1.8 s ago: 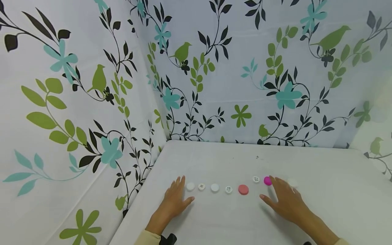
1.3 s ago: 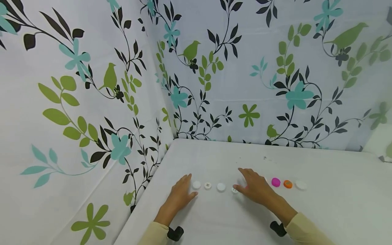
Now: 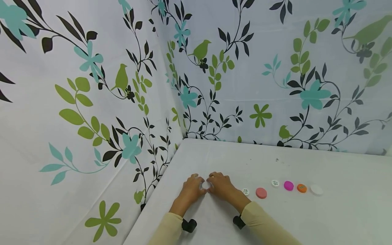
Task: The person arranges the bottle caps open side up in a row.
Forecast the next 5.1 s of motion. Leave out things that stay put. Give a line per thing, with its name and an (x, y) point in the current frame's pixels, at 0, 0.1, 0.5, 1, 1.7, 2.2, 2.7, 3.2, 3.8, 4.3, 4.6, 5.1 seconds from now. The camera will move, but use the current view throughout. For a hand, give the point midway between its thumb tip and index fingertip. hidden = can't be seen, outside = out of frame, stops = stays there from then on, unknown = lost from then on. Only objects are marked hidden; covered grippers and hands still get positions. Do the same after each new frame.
white bottle cap: (206, 185) (205, 185) (205, 185) (205, 181) (201, 179) (205, 179) (205, 183) (205, 184) (207, 184) hidden hidden hidden
left hand: (202, 186) (202, 186) (202, 186) (201, 184) (202, 178) (203, 180) (202, 183) (202, 185) (208, 184) (214, 187) stops
right hand: (204, 186) (204, 186) (203, 185) (204, 181) (203, 176) (203, 179) (204, 183) (203, 185) (210, 185) (214, 187) stops

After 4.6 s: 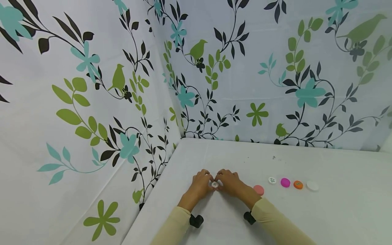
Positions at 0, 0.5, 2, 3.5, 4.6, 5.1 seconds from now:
left hand: (212, 185) (210, 185) (210, 183) (222, 185) (222, 184) (223, 181)
right hand: (212, 184) (212, 184) (212, 182) (224, 186) (226, 183) (224, 181)

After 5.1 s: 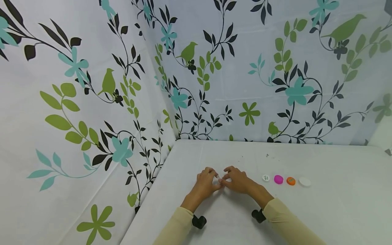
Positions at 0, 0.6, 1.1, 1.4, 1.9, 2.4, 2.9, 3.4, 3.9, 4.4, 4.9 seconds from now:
left hand: (217, 181) (217, 182) (217, 184) (217, 185) (219, 184) (227, 184) (233, 188) (234, 188) (232, 188) (230, 185) (230, 184)
right hand: (218, 181) (219, 179) (219, 183) (219, 184) (220, 184) (229, 185) (235, 189) (235, 189) (235, 188) (233, 185) (231, 184)

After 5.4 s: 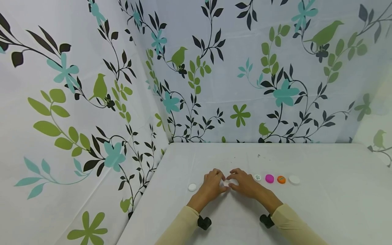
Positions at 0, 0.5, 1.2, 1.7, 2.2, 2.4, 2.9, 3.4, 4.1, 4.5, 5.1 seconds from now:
coral pink bottle cap: hidden hidden hidden (245, 188) (245, 188) (246, 188) (242, 184) (237, 179) (240, 185) stops
left hand: (223, 185) (223, 187) (227, 186) (237, 187) (240, 189) (240, 189) (237, 185) (235, 183) (237, 185) stops
right hand: (224, 183) (224, 186) (229, 186) (239, 188) (241, 189) (241, 189) (239, 186) (236, 182) (238, 184) stops

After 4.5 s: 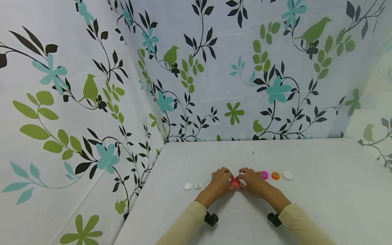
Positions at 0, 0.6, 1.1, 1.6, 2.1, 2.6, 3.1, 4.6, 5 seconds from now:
small white cap with dark print: (253, 174) (253, 174) (253, 174) (253, 174) (253, 174) (251, 174) (249, 177) hidden (249, 185)
left hand: (231, 184) (233, 182) (246, 174) (247, 174) (248, 175) (246, 176) (245, 179) (249, 178) (256, 174)
right hand: (233, 184) (235, 182) (249, 174) (248, 175) (248, 176) (248, 176) (245, 179) (254, 177) (261, 176)

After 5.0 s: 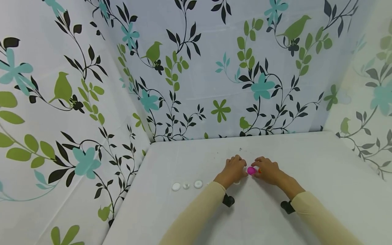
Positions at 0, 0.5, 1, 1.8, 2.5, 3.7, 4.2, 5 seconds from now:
magenta bottle cap: (251, 170) (251, 170) (249, 167) (248, 176) (249, 179) stops
left hand: (244, 170) (246, 171) (244, 170) (244, 177) (246, 182) (256, 170) stops
right hand: (248, 172) (247, 172) (245, 170) (244, 176) (246, 182) (259, 171) stops

